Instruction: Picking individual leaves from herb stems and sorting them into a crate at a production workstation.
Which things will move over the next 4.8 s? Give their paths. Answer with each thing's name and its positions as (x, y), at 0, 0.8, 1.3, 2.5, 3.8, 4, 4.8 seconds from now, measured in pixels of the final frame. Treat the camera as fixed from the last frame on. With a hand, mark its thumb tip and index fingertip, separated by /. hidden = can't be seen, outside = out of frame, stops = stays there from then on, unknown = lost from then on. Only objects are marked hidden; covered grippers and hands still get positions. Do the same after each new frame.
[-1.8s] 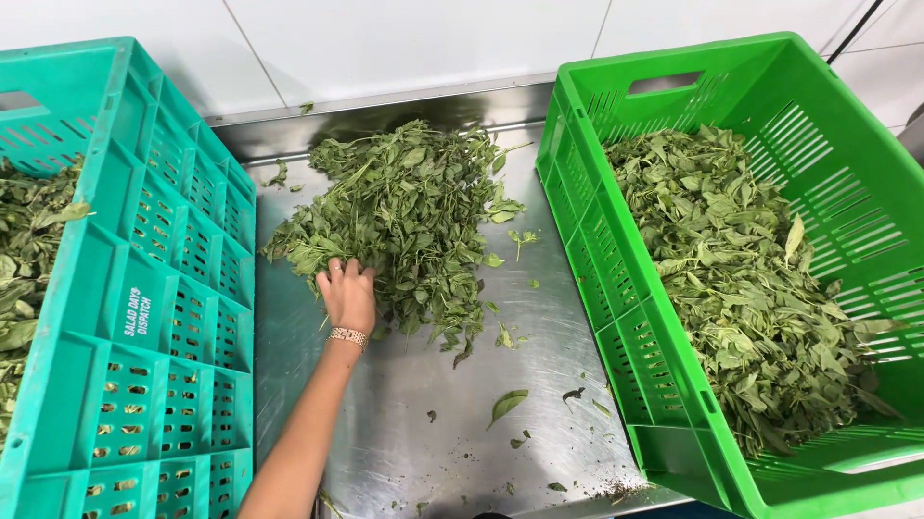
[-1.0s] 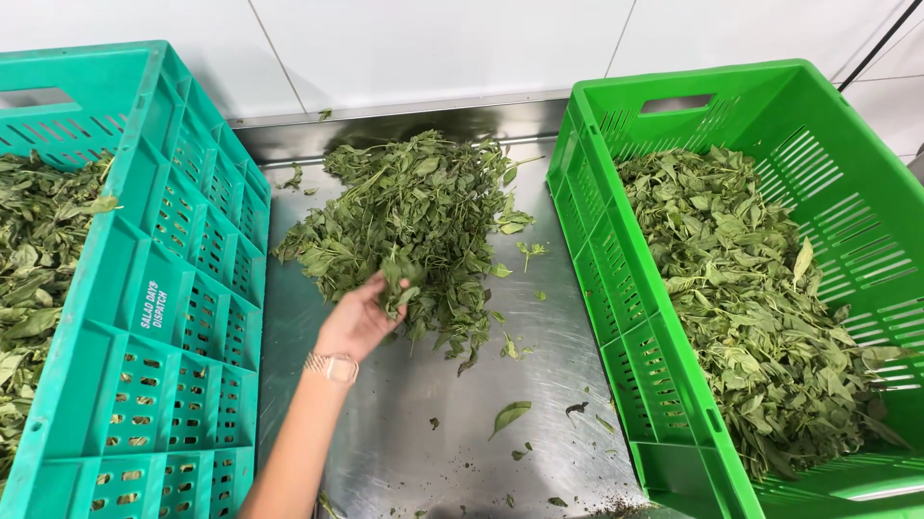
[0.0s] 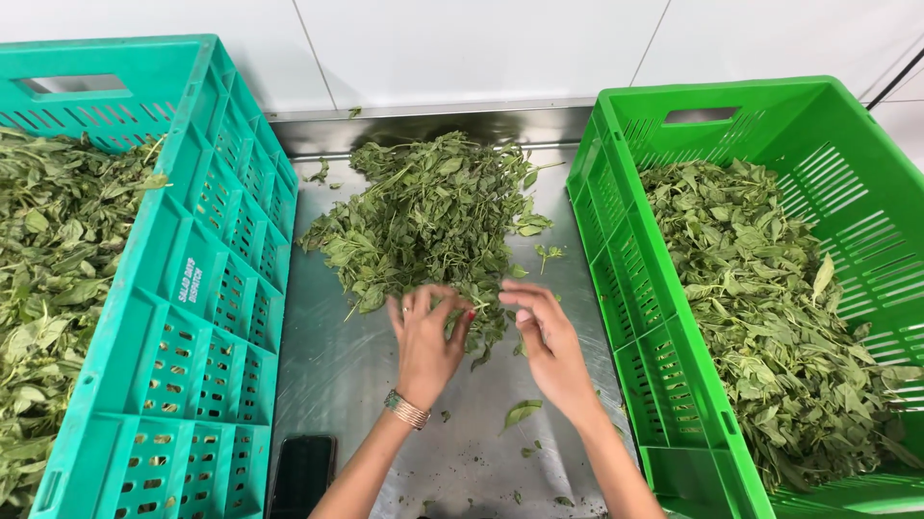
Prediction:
leafy herb sprig: (482, 314) (490, 362) (488, 376) (467, 405) (446, 394) (446, 394) (457, 406)
small bunch of herb leaves: hidden hidden hidden hidden (507, 417) (507, 418) (512, 438)
left hand: (466, 315)/(466, 306) (473, 359)/(479, 355) (466, 374)/(475, 371) (455, 362)/(464, 358) (439, 355)/(439, 361) (439, 356)/(439, 363) (470, 404)/(469, 394)
right hand: (520, 317)/(500, 298) (498, 345)/(493, 347) (492, 364)/(493, 368) (467, 380)/(472, 374) (497, 396)/(489, 413) (497, 396)/(488, 410) (504, 409)/(491, 443)

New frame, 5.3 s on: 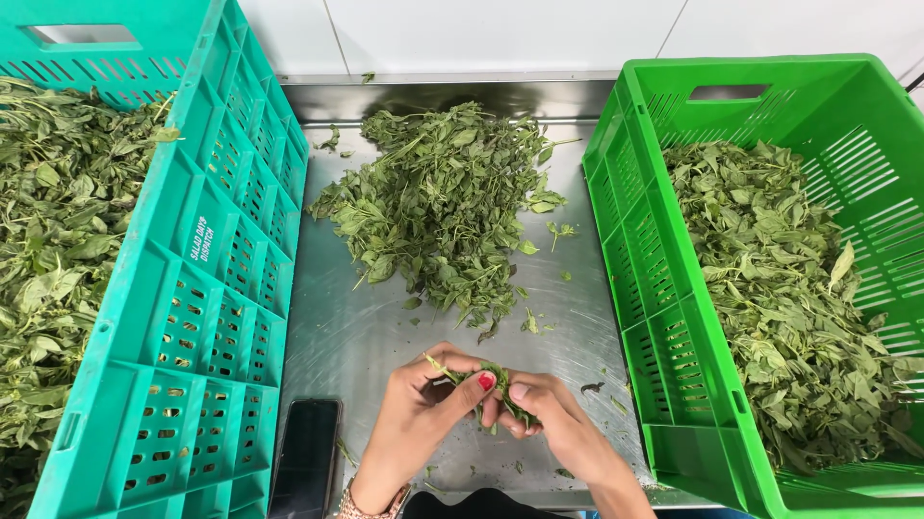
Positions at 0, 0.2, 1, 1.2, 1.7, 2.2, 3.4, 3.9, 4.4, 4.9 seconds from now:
leafy herb sprig: (468, 379) (465, 379) (474, 389) (469, 376) (400, 324) (454, 367) (475, 373) (470, 368) (479, 363) (411, 335)
small bunch of herb leaves: (520, 412) (517, 410) (518, 383) (519, 377) (498, 445) (502, 360) hidden (496, 409) (512, 389) (581, 489)
left hand: (486, 385)/(491, 379) (486, 387)/(493, 379) (443, 344)/(482, 326) (447, 342)/(479, 336) (392, 320)/(407, 309) (446, 349)/(448, 351) (464, 348)/(470, 348) (449, 337)/(470, 341) (458, 340)/(479, 341) (395, 317)/(408, 317)
right hand: (517, 390)/(497, 420) (511, 381)/(495, 418) (500, 352)/(498, 366) (483, 377)/(481, 385) (481, 396)/(484, 413) (473, 360)/(468, 365) (509, 377)/(507, 388) (493, 366)/(488, 375) (488, 370)/(489, 357) (580, 459)/(577, 440)

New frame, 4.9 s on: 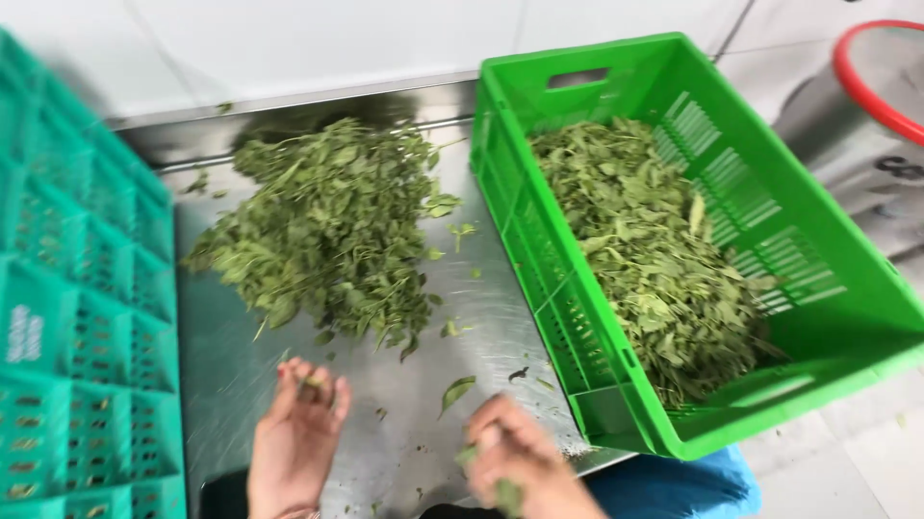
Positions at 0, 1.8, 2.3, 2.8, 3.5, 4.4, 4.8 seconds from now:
long-stemmed herb sprig: hidden hidden hidden (366, 283) (452, 418) (426, 449) (424, 475)
left hand: (285, 372)/(300, 368) (361, 274)/(359, 266) (358, 257)/(354, 251) (350, 272)/(363, 272) (421, 407)/(435, 383) (413, 428)/(412, 401) (396, 422)/(408, 410)

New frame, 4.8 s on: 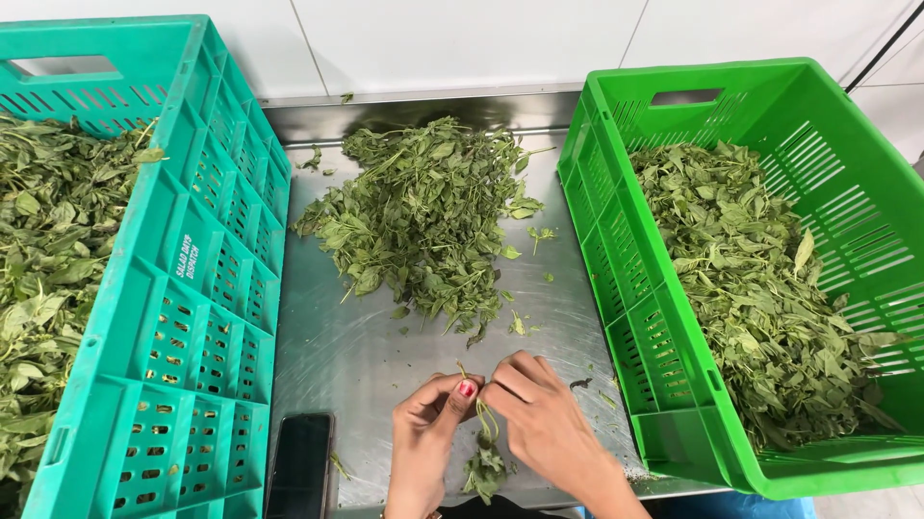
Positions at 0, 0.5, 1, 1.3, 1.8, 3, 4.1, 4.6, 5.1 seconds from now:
long-stemmed herb sprig: (485, 440) (443, 422) (492, 406) (480, 408) (452, 421) (477, 433) (451, 390) (479, 373) (448, 363)
left hand: (466, 386)/(478, 379) (443, 374)/(456, 372) (457, 374)/(463, 366) (466, 371)/(471, 366) (467, 372)/(475, 373) (472, 376)/(477, 383) (421, 319)/(431, 328) (432, 336)/(477, 331) (442, 350)/(451, 346)
right hand: (510, 412)/(492, 400) (514, 409)/(502, 398) (499, 375)/(487, 387) (475, 405)/(481, 415) (480, 387)/(492, 408) (482, 410)/(489, 421) (515, 379)/(494, 379) (498, 377)/(508, 395) (503, 379)/(496, 373)

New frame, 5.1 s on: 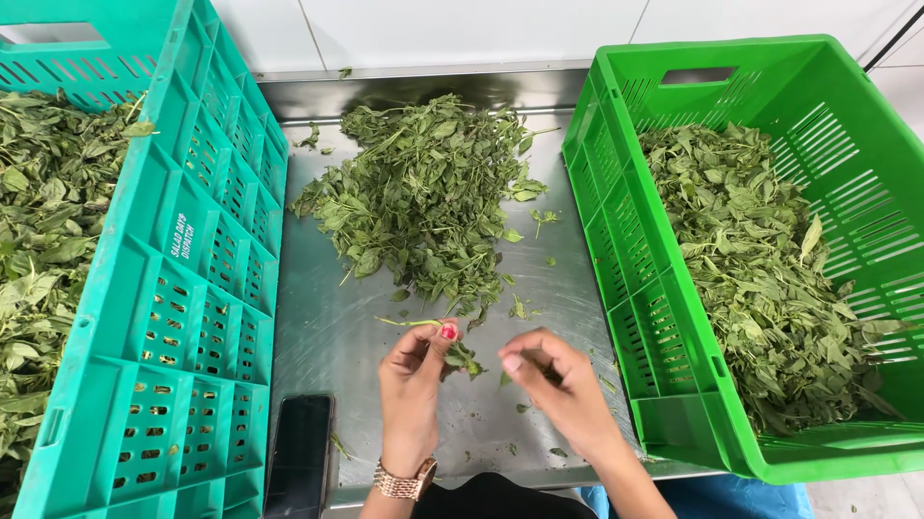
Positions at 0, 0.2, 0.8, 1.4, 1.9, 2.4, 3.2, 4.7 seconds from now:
long-stemmed herb sprig: (453, 347) (459, 351) (464, 355) (467, 357) (455, 342) (475, 361) (491, 389) (498, 382)
left hand: (447, 335)/(455, 331) (447, 335)/(455, 332) (450, 337)/(455, 335) (445, 338)/(453, 334) (441, 332)/(447, 324) (463, 342)/(470, 335) (500, 384)/(506, 376) (494, 366)/(503, 357)
right hand: (509, 364)/(502, 358) (491, 379)/(491, 359) (486, 382)/(482, 362) (488, 388)/(495, 373) (513, 444)/(521, 429) (689, 507)/(693, 493) (520, 454)/(523, 423) (520, 427)/(531, 413)

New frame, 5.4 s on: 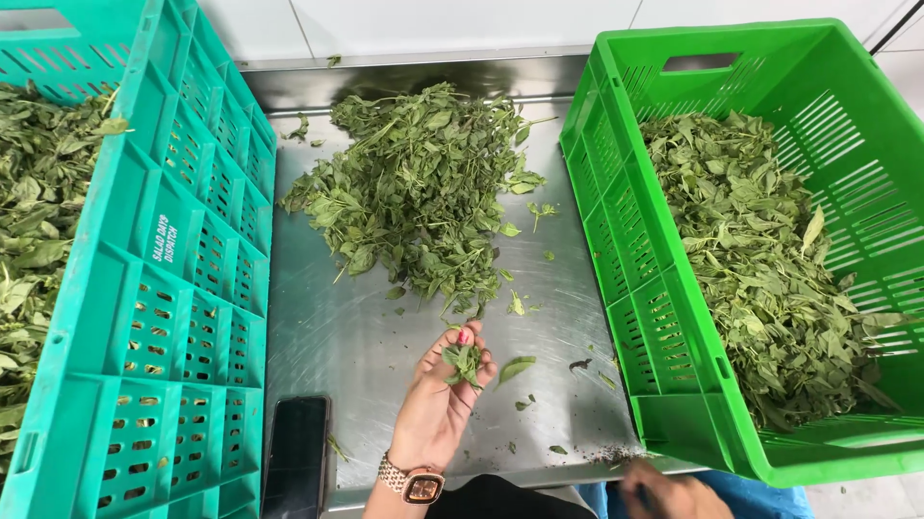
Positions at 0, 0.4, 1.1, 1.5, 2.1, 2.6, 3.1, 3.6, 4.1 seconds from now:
long-stemmed herb sprig: (463, 362) (492, 368) (503, 390) (476, 385) (466, 370) (472, 373) (478, 369) (481, 370) (395, 316)
left hand: (463, 362)/(466, 338) (484, 362)/(484, 355) (486, 363)/(499, 370) (468, 351)/(480, 360) (454, 346)/(461, 360) (452, 348)/(460, 358) (452, 348)/(458, 363) (484, 366)/(491, 365) (421, 338)/(435, 331)
right hand: (633, 495)/(628, 477) (628, 473)/(627, 455) (527, 395)/(511, 395) (521, 375)/(503, 391) (483, 411)/(486, 385) (494, 398)/(493, 383) (519, 396)/(519, 395) (492, 381)/(497, 390) (463, 487)/(470, 494)

